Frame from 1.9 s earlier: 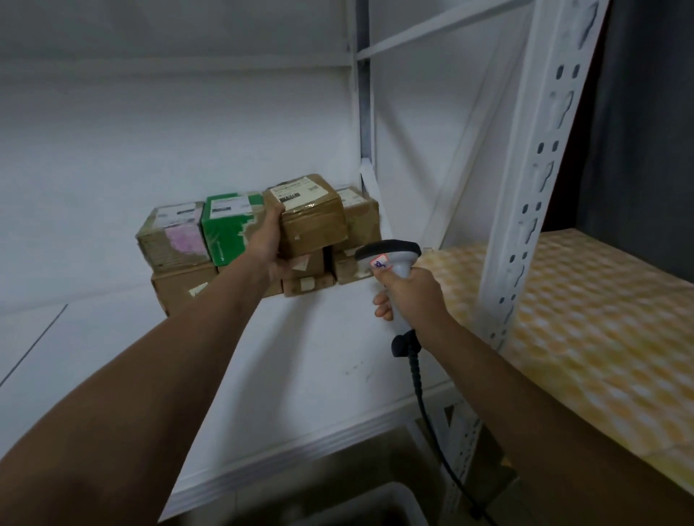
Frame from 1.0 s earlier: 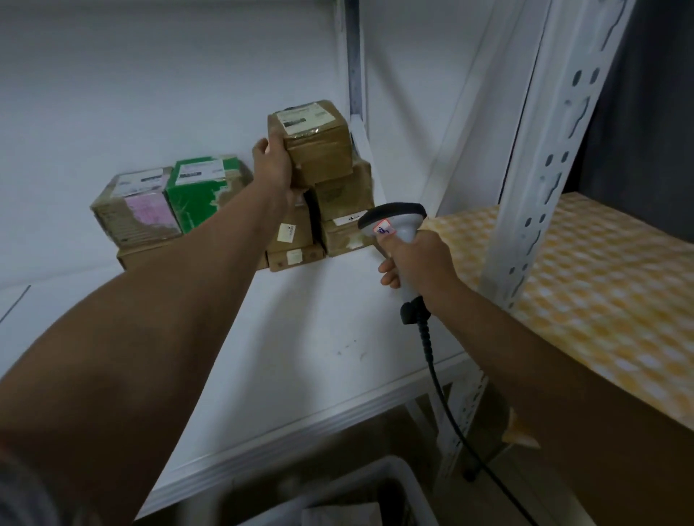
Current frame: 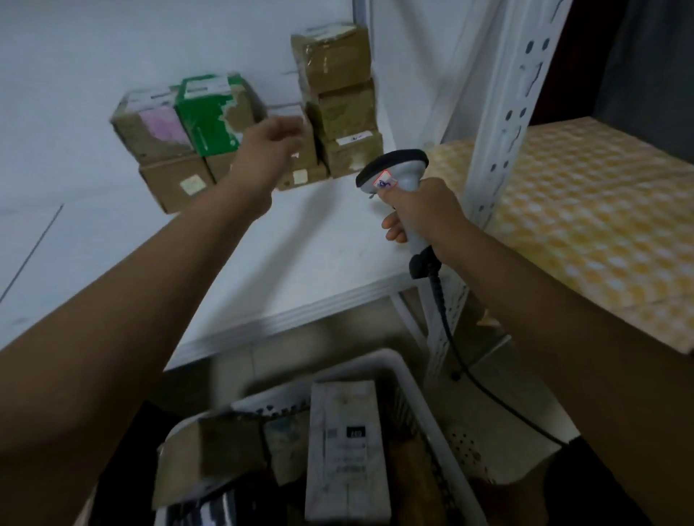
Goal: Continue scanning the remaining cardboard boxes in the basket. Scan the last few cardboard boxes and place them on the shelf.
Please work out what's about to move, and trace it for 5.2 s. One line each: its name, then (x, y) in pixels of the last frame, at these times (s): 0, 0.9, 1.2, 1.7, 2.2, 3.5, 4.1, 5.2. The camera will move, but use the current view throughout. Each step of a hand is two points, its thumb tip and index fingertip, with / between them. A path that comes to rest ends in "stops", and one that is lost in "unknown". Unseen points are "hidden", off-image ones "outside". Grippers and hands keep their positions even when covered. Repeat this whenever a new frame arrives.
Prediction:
corded barcode scanner: (399, 188) (391, 409) (382, 406) (399, 386) (429, 322) (370, 253) (441, 273) (451, 252)
white patterned box: (347, 450) (342, 462) (346, 466) (329, 480) (266, 334) (264, 250) (309, 238) (380, 188)
left hand: (300, 144)/(304, 126) (326, 495)/(331, 497) (339, 486)/(336, 478) (276, 497)/(288, 477) (236, 392)/(263, 380) (249, 296)/(264, 297) (316, 275)/(296, 229) (367, 214)/(347, 176)
right hand: (379, 188)/(387, 209) (373, 411)/(377, 429) (363, 410)/(367, 427) (370, 384)/(371, 405) (391, 310)/(387, 339) (336, 261)/(353, 289) (415, 270)/(415, 296) (431, 250)/(429, 275)

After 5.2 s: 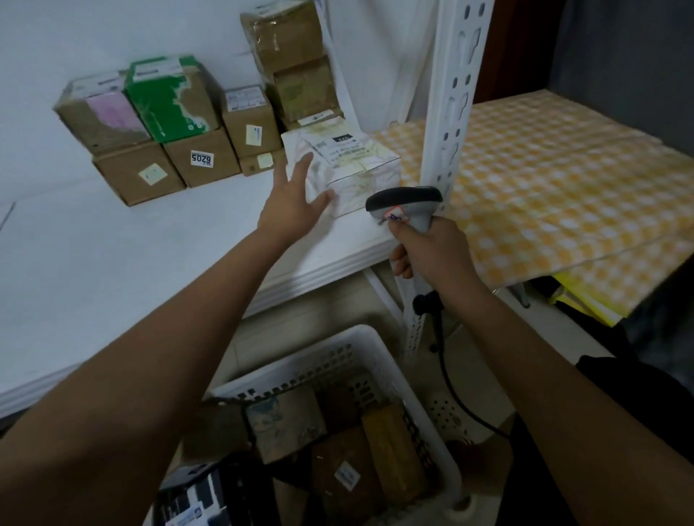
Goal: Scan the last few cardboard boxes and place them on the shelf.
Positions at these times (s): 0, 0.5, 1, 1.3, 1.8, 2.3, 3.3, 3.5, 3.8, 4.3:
corded barcode scanner: (410, 220) (295, 346) (286, 389) (287, 382) (312, 344) (342, 303) (297, 196) (292, 199) (292, 199) (353, 205)
brown box with 122 label: (215, 429) (215, 429) (202, 435) (206, 433) (249, 407) (233, 360) (232, 259) (232, 258) (232, 258) (194, 225)
left hand: (331, 191)/(308, 154) (152, 388)/(159, 365) (198, 467)/(163, 407) (204, 466)/(176, 397) (214, 409)/(193, 381) (180, 393)/(202, 367) (217, 296)/(225, 297) (218, 294)/(226, 294) (219, 295)/(224, 296) (175, 247)/(165, 263)
right hand: (391, 219)/(391, 244) (274, 351)/(289, 379) (270, 393)/(279, 415) (271, 388)/(283, 412) (291, 346)/(301, 370) (316, 305)/(322, 333) (259, 196)/(274, 231) (258, 201)/(273, 238) (255, 201)/(271, 235) (324, 206)/(328, 231)

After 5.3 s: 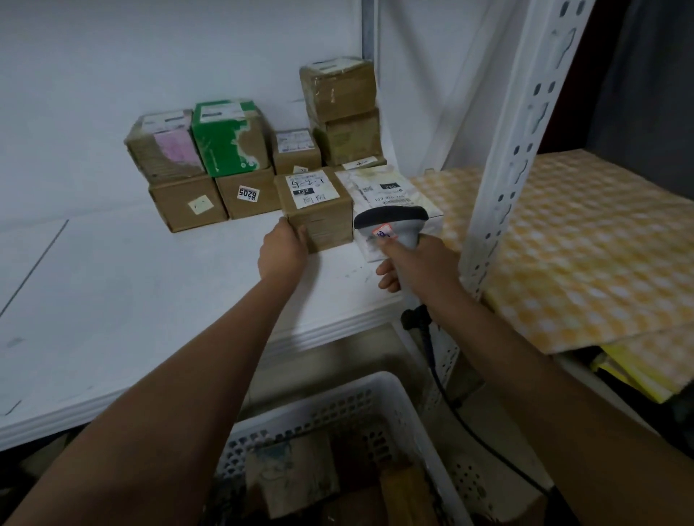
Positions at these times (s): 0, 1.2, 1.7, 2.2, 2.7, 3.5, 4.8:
corded barcode scanner: (399, 239) (294, 491) (302, 491) (301, 491) (319, 476) (340, 445) (408, 239)
black box with white labels: hidden outside outside outside outside (288, 515) (248, 303)
left hand: (298, 227)/(289, 232) outside outside outside outside outside (246, 336)/(227, 310)
right hand: (378, 237)/(380, 258) (271, 502)/(278, 514) (280, 501)/(285, 516) (279, 501)/(284, 517) (300, 486)/(303, 503) (318, 450)/(318, 465) (366, 240)/(369, 279)

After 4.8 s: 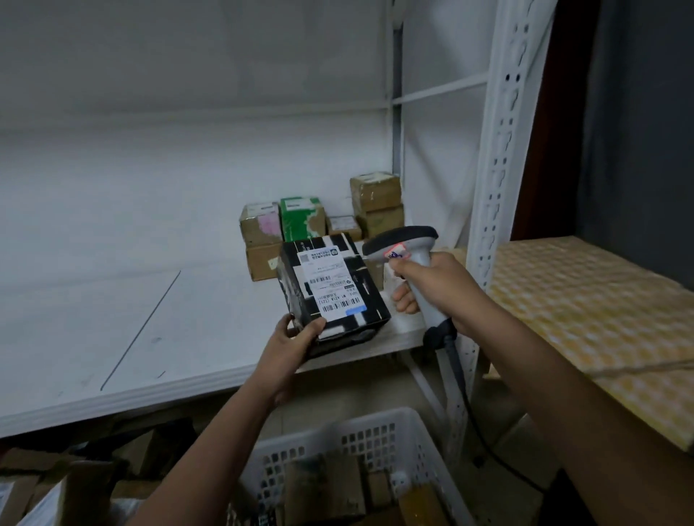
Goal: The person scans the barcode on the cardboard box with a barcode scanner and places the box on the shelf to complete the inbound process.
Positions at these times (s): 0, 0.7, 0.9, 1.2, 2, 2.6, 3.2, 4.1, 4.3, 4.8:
corded barcode scanner: (411, 260) (395, 246) (394, 244) (399, 244) (475, 269) (475, 274) (473, 271) (375, 380) (371, 428) (376, 458)
black box with white labels: (332, 293) (335, 262) (336, 260) (331, 263) (404, 235) stops
left hand: (324, 319)/(310, 309) (334, 283)/(315, 276) (332, 283)/(313, 275) (323, 283)/(309, 279) (391, 219)/(385, 231) (415, 247)/(405, 222) (406, 238)/(395, 219) (294, 415)/(300, 398) (300, 512)/(300, 493) outside
right hand: (392, 260)/(393, 280) (378, 253)/(386, 268) (377, 252)/(384, 266) (384, 249)/(389, 266) (457, 265)/(459, 284) (459, 271)/(460, 289) (458, 270)/(458, 287) (360, 383)/(369, 407) (357, 431)/(365, 454) (362, 461)/(372, 487)

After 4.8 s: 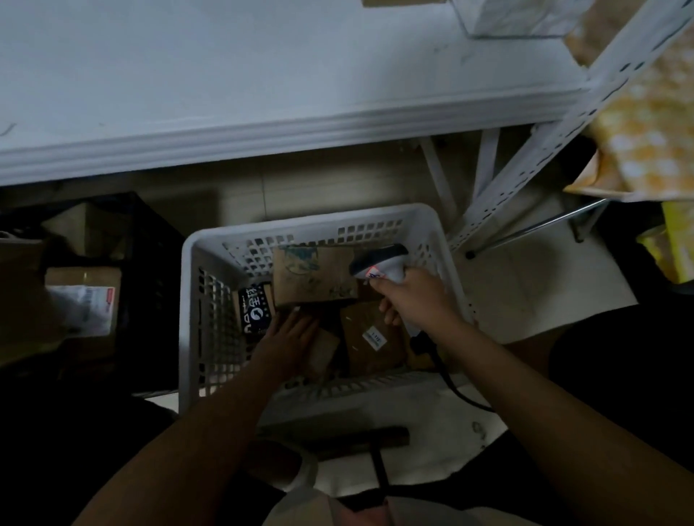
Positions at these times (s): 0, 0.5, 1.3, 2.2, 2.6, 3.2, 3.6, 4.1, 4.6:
corded barcode scanner: (388, 273) (392, 256) (675, 12) outside outside outside outside outside (560, 17)
brown box with barcode label: (314, 349) (297, 296) outside (341, 11) outside outside outside outside outside
left hand: (297, 350)/(314, 315) (306, 317)/(293, 279) (376, 98)/outside (263, 7)/(285, 118) (303, 31)/(311, 89) (342, 34)/(288, 56) (337, 32)/(282, 48) (334, 44)/(283, 57) outside/(178, 7)
right hand: (371, 276)/(379, 300) (375, 258)/(377, 278) outside/(589, 59) outside/(466, 17) outside/(469, 5) outside outside/(578, 6) outside/(594, 6) (520, 15)/(501, 71)

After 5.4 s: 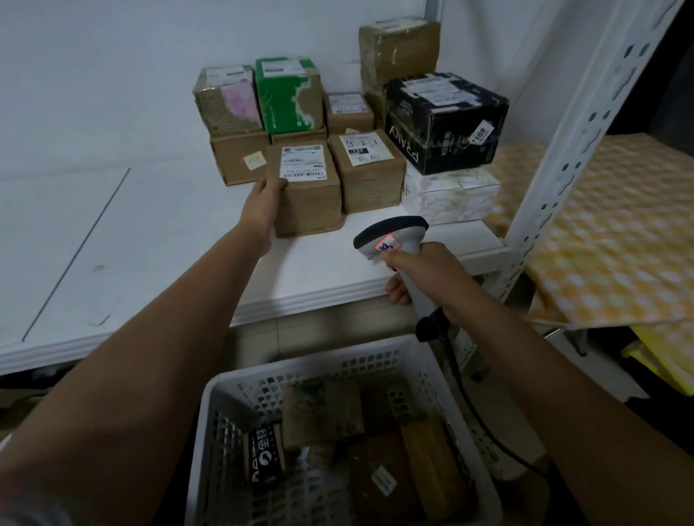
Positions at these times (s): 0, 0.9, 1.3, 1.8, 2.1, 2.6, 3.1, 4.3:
corded barcode scanner: (400, 251) (454, 344) (490, 375) (489, 367) (489, 365) (451, 326) (396, 319) (392, 270)
yellow-brown box with red writing: (436, 466) (436, 466) (442, 466) (443, 471) (431, 459) (359, 396) (315, 375) (288, 303)
left hand: (284, 179)/(284, 179) (380, 386)/(399, 370) (391, 495)/(437, 460) (415, 468)/(445, 452) (408, 476)/(429, 423) (333, 392)/(342, 394) (297, 391)/(307, 386) (259, 277)/(260, 278)
right hand: (381, 253)/(387, 272) (434, 347)/(441, 370) (469, 376)/(472, 396) (471, 365)/(472, 386) (472, 364)/(472, 386) (429, 324)/(428, 348) (369, 320)/(371, 342) (362, 293)/(394, 319)

